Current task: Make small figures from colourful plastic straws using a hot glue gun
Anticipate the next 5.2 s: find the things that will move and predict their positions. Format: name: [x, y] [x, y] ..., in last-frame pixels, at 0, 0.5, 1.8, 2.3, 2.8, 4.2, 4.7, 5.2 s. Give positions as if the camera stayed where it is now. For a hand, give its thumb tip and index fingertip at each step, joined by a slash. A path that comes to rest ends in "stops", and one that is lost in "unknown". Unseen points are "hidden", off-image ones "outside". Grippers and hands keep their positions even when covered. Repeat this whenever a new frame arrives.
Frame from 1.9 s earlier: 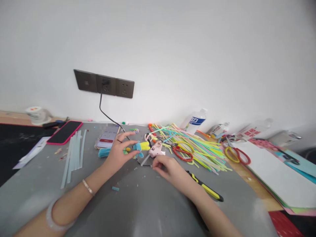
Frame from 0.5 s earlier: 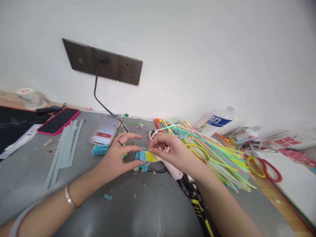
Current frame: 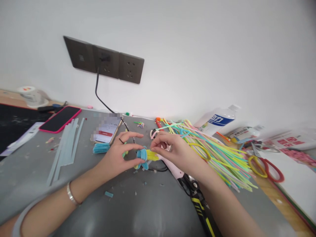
blue and yellow pipe-cleaner figure: [146, 156] [146, 156] [146, 157] [146, 158] [141, 143] [142, 148] stops
left hand: [142, 157]/[143, 151] [142, 158]/[143, 151] [142, 158]/[144, 152] [142, 158]/[144, 152] [137, 146]/[136, 140] [139, 150]/[139, 142] stops
right hand: [152, 148]/[152, 152] [151, 150]/[151, 154] [152, 151]/[158, 150] [152, 150]/[161, 149] [158, 181]/[153, 181] [152, 148]/[150, 152] [153, 146]/[151, 149] [150, 146]/[154, 150]

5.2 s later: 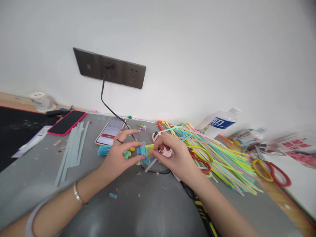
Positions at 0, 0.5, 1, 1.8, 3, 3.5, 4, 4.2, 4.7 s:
blue and yellow pipe-cleaner figure: [146, 151] [146, 151] [146, 151] [146, 151] [146, 150] [151, 175] [147, 188] [148, 188] [153, 185]
left hand: [143, 153]/[143, 146] [143, 153]/[142, 146] [143, 154]/[143, 146] [142, 153]/[143, 146] [141, 152]/[143, 145] [146, 177]/[149, 168] [142, 192]/[143, 185] [141, 189]/[145, 184] [140, 179]/[150, 177]
right hand: [153, 149]/[157, 152] [156, 149]/[161, 152] [156, 149]/[164, 154] [155, 151]/[165, 155] [164, 144]/[179, 153] [182, 146]/[182, 152] [200, 199]/[210, 209] [205, 204]/[209, 211] [165, 196]/[157, 182]

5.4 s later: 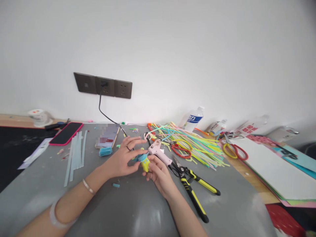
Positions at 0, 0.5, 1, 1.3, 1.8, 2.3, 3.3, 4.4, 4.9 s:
blue and yellow pipe-cleaner figure: [145, 162] [148, 159] [150, 156] stops
left hand: [137, 160]/[147, 153] [141, 159]/[142, 159] [142, 159]/[146, 161] [142, 160]/[147, 160] [143, 160]/[147, 160] [142, 160]/[147, 160] [143, 160]/[146, 161] [139, 156]/[145, 157] [140, 149]/[141, 152]
right hand: [149, 163]/[147, 161] [153, 161]/[155, 164] stops

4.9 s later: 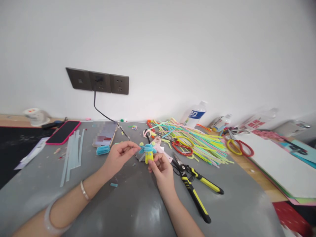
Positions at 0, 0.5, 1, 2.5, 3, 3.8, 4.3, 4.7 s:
left hand: [137, 148]/[139, 151] [133, 141]/[134, 146] [135, 144]/[129, 148] [140, 159]/[142, 147] stops
right hand: [150, 159]/[154, 163] [149, 160]/[154, 163] [148, 161]/[153, 164] [148, 164]/[151, 160] stops

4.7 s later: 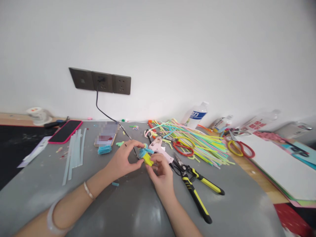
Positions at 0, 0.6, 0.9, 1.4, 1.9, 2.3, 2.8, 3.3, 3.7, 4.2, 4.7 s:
blue and yellow pipe-cleaner figure: [146, 156] [146, 156] [146, 155] [146, 155] [146, 155] [146, 155] [150, 154] [153, 151] [147, 155] [144, 151] [140, 149]
left hand: [139, 158]/[143, 148] [140, 158]/[142, 140] [140, 158]/[142, 140] [140, 158]/[142, 139] [140, 158]/[142, 139] [140, 158]/[142, 139] [133, 149]/[140, 142] [139, 149]/[142, 146] [143, 156]/[145, 142] [139, 145]/[141, 144] [138, 142]/[137, 140]
right hand: [148, 165]/[151, 163] [148, 165]/[151, 163] [148, 165]/[151, 163] [148, 164]/[151, 163] [148, 165]/[150, 164] [147, 165]/[150, 164] [153, 160]/[155, 158] [154, 159]/[155, 160] [152, 161]/[152, 160] [153, 160]/[149, 155] [157, 158]/[151, 151]

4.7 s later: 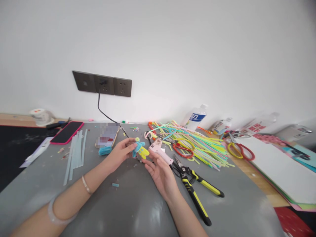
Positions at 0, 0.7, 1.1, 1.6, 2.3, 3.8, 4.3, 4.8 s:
blue and yellow pipe-cleaner figure: [141, 150] [121, 132] [132, 143] [137, 144] stops
small orange pipe-cleaner piece: hidden [128, 147] [128, 147] [128, 147] [128, 147] [128, 147] [127, 147] [126, 141]
left hand: [138, 143]/[137, 142] [117, 127]/[116, 130] [131, 137]/[128, 139] [134, 140]/[134, 138] [128, 146]/[129, 143] [113, 134]/[116, 133] [127, 148]/[130, 147] [127, 142]/[128, 142]
right hand: [157, 159]/[151, 152] [155, 174]/[152, 183] [154, 182]/[154, 195] [155, 183]/[153, 196] [145, 203]/[148, 208] [144, 203]/[148, 208] [143, 202]/[146, 207] [145, 205]/[145, 209]

